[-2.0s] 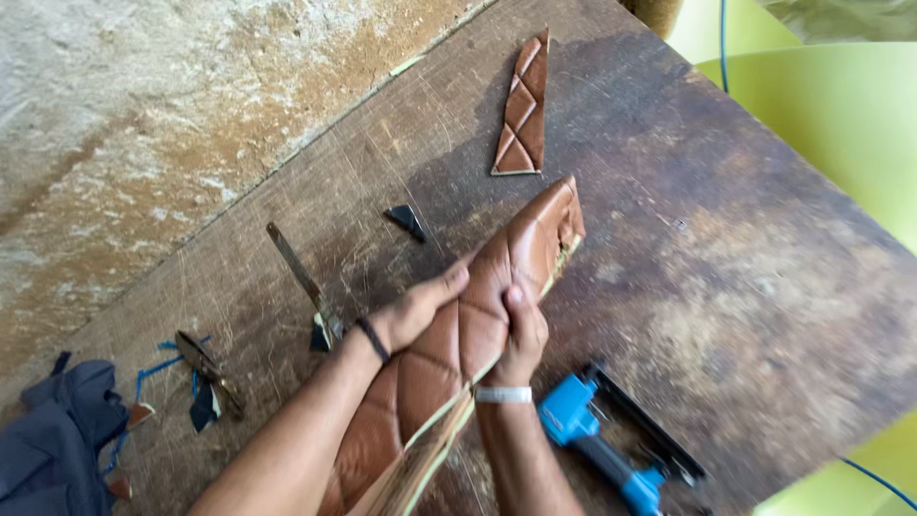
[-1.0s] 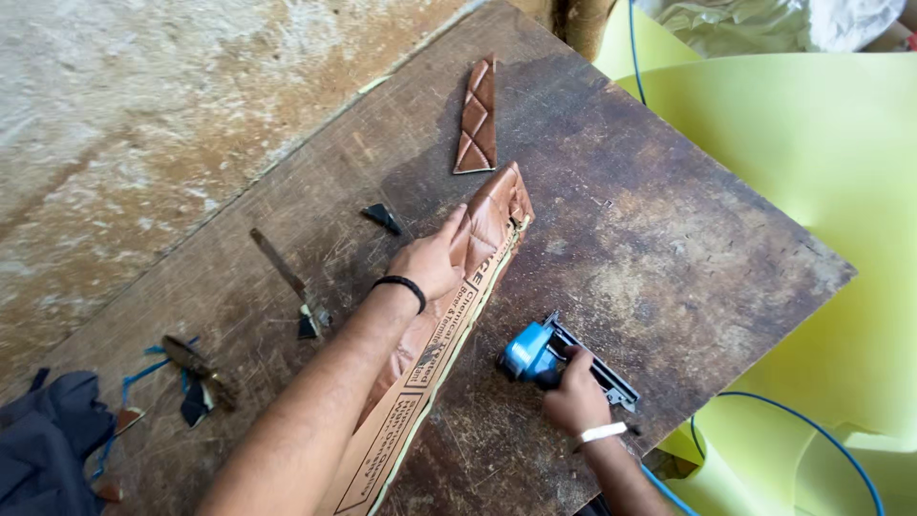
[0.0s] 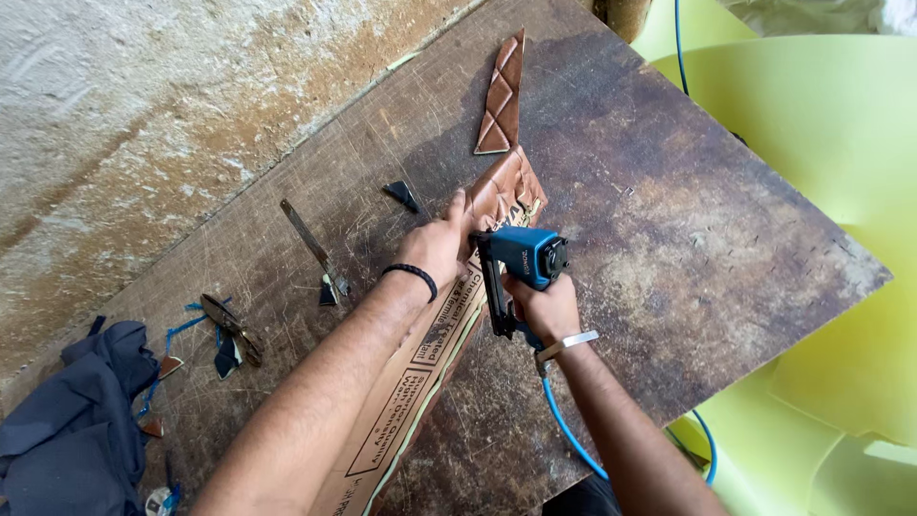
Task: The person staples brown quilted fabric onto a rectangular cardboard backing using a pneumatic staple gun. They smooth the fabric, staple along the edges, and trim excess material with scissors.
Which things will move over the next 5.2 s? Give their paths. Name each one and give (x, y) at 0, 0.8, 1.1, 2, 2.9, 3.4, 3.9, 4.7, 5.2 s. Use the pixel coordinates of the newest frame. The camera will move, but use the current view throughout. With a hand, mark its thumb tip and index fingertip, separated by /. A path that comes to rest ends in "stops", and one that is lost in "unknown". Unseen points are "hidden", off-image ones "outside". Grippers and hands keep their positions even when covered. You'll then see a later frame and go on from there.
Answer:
board covered in brown quilted fabric: (426, 358) (398, 388) (391, 366) (395, 390) (395, 405) (384, 414) (377, 425) (399, 351) (388, 372)
blue pneumatic staple gun: (519, 272) (573, 350) (573, 350) (574, 327) (464, 352) (407, 422) (457, 387) (555, 366) (555, 366)
left hand: (455, 263)/(453, 192) (392, 302)/(412, 306) (385, 306)/(405, 296) (426, 309)/(420, 242) (421, 284)/(416, 246) (423, 275)/(423, 241) (412, 305)/(409, 267) (331, 407)/(324, 335) (236, 449)/(292, 458)
right hand: (505, 286)/(511, 287) (434, 293)/(428, 305) (434, 311)/(425, 299) (569, 350)/(588, 291) (463, 346)/(468, 324) (414, 413)/(417, 384) (462, 398)/(489, 392) (329, 383)/(303, 429) (271, 437)/(280, 476)

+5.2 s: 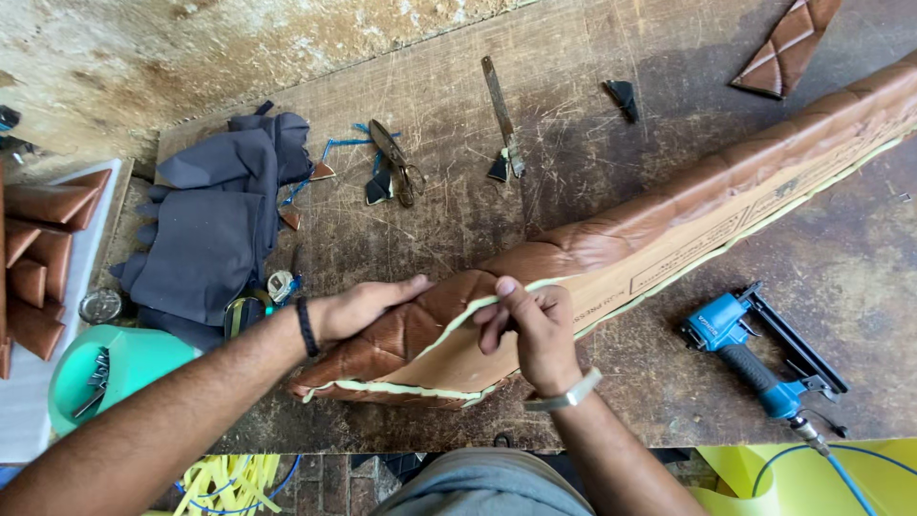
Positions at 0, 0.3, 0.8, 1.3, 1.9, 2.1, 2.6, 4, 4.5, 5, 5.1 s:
board covered in brown quilted fabric: (616, 272) (606, 277) (598, 249) (583, 260) (584, 264) (588, 264) (563, 270) (589, 287) (623, 282) (623, 268) (625, 274)
blue pneumatic staple gun: (757, 348) (757, 348) (757, 348) (754, 332) (634, 362) (533, 362) (488, 355) (744, 353) (745, 374) stops
left hand: (423, 276)/(456, 309) (441, 288)/(475, 325) (453, 314)/(484, 261) (445, 300)/(487, 272) (443, 306)/(473, 235) (451, 312)/(475, 228) (449, 267)/(496, 254) (486, 297)/(509, 269) (528, 244)/(575, 247) (567, 268)/(571, 214) (557, 275)/(565, 217)
right hand: (497, 278)/(478, 318) (459, 304)/(448, 336) (462, 305)/(464, 341) (688, 351)/(762, 319) (612, 390)/(622, 384) (535, 396)/(542, 370) (503, 386)/(526, 383) (700, 363)/(738, 326) (578, 281)/(558, 304) (560, 289)/(545, 309) (555, 293)/(544, 314)

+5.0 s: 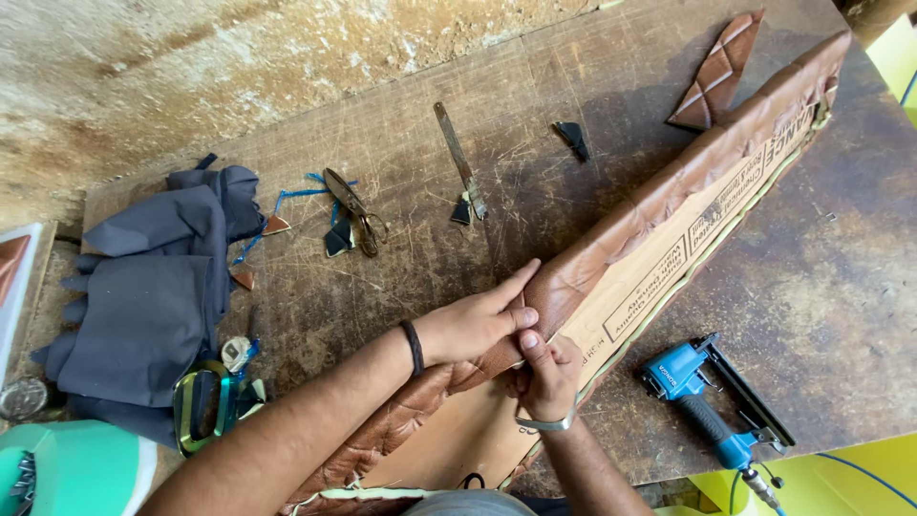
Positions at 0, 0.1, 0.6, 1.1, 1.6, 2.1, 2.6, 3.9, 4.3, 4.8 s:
board covered in brown quilted fabric: (587, 308) (590, 313) (592, 322) (563, 337) (559, 342) (548, 328) (536, 323) (505, 408) (504, 399) (504, 399)
blue pneumatic staple gun: (709, 401) (709, 401) (711, 393) (640, 350) (592, 384) (543, 442) (599, 454) (713, 354) (657, 345) (563, 334)
left hand: (535, 315)/(533, 258) (526, 320)/(528, 260) (526, 324)/(543, 248) (524, 329)/(538, 250) (519, 363)/(536, 262) (483, 295)/(520, 295) (490, 289)/(500, 281) (492, 372)/(458, 334) (493, 371)/(461, 333) (483, 368)/(454, 331)
right hand: (530, 333)/(517, 354) (525, 337)/(517, 358) (680, 405)/(720, 366) (621, 348)/(631, 317) (584, 385)/(592, 359) (544, 436)/(555, 391) (589, 448)/(605, 440) (713, 361)/(740, 358) (657, 357)/(673, 359) (580, 342)/(602, 330)

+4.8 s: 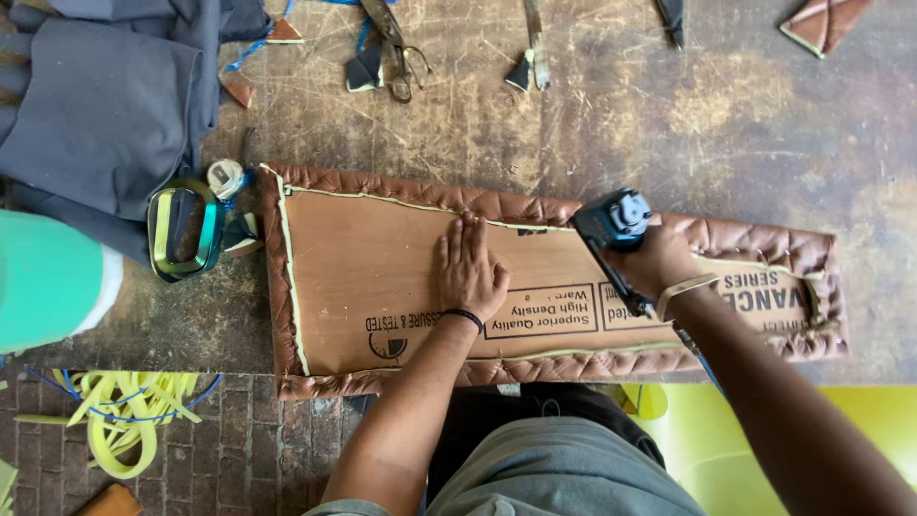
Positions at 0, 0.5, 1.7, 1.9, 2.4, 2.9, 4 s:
board covered in brown quilted fabric: (519, 294) (519, 294) (509, 264) (516, 272) (523, 265) (523, 265) (505, 277)
blue pneumatic staple gun: (613, 236) (527, 211) (601, 321) (657, 387) (522, 378) (443, 359) (600, 471)
left hand: (495, 258)/(474, 215) (420, 270)/(403, 240) (321, 247)/(307, 229) (401, 249)/(393, 224) (425, 260)/(422, 219) (345, 258)/(325, 216) (348, 273)/(311, 239)
right hand: (607, 252)/(629, 246) (524, 236)/(552, 229) (581, 340)/(604, 341) (633, 403)/(655, 413) (527, 400)/(540, 386) (449, 385)/(468, 363) (582, 487)/(600, 499)

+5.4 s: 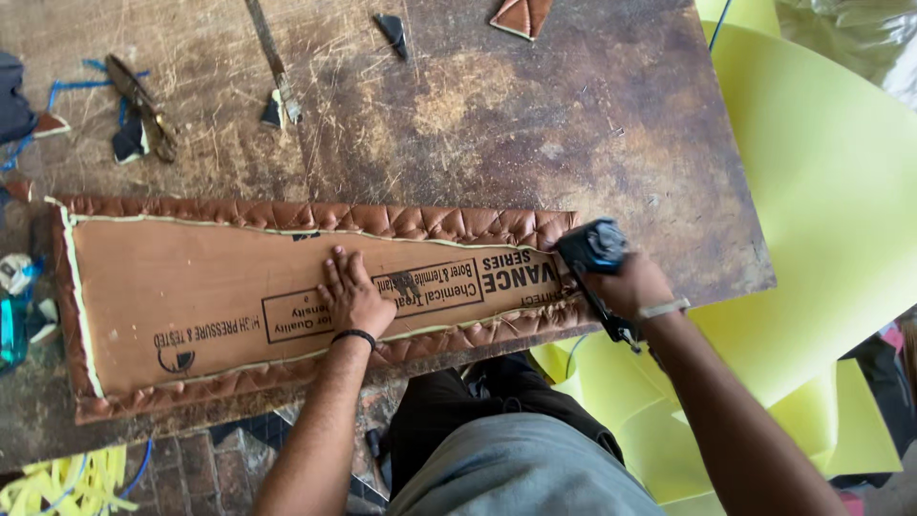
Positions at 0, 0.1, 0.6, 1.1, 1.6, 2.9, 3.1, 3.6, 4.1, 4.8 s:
board covered in brown quilted fabric: (308, 294) (308, 294) (308, 294) (308, 294) (320, 276) (223, 308) stops
blue pneumatic staple gun: (595, 265) (591, 254) (594, 257) (591, 269) (610, 174) (623, 212) stops
large metal scissors: (143, 107) (143, 107) (143, 107) (143, 107) hidden (166, 117) (189, 139) (189, 134) (211, 136) (453, 333)
thin blue strip: (82, 85) (82, 85) (82, 85) (82, 85) (82, 85) (82, 85) (100, 158) (100, 167) (99, 144) (316, 323)
left hand: (381, 302)/(353, 249) (381, 297)/(351, 248) (377, 298)/(346, 244) (380, 296)/(347, 248) (319, 331)/(301, 310) (240, 161)/(222, 163) (236, 154)/(223, 164) (217, 161)/(187, 111) (228, 144)/(231, 115) (459, 348)/(468, 324)
right hand: (592, 276)/(607, 279) (588, 274)/(606, 271) (591, 273)/(604, 280) (591, 286)/(611, 283) (569, 204)/(586, 175) (496, 353)/(510, 340) (516, 360)/(525, 350) (480, 380)/(487, 368) (391, 321)/(401, 297) (472, 355)/(477, 335)

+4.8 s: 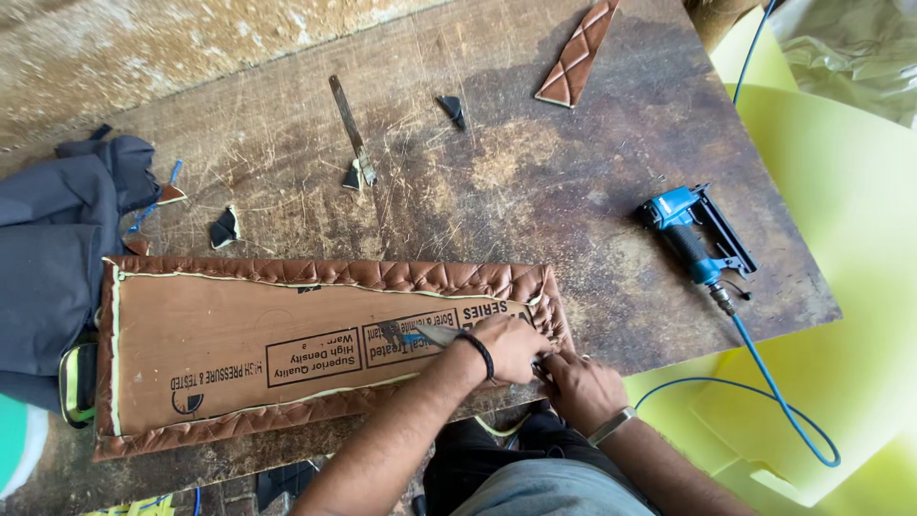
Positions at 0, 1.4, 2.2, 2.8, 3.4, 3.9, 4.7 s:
large metal scissors: (527, 361) (622, 360) (612, 341) (615, 350) (577, 342) (559, 348) (537, 346)
thin blue strip: (415, 340) (437, 329) stops
left hand: (532, 379)/(539, 356) (526, 380)/(501, 332) (541, 328)/(544, 334) (526, 364)/(513, 344) (479, 307)/(484, 310) (471, 334)/(469, 333) (427, 320)/(433, 322)
right hand: (544, 387)/(548, 367) (652, 405)/(669, 374) (645, 364)/(650, 338) (657, 375)/(666, 349) (618, 357)/(627, 339) (598, 368)/(599, 340) (576, 361)/(588, 342)

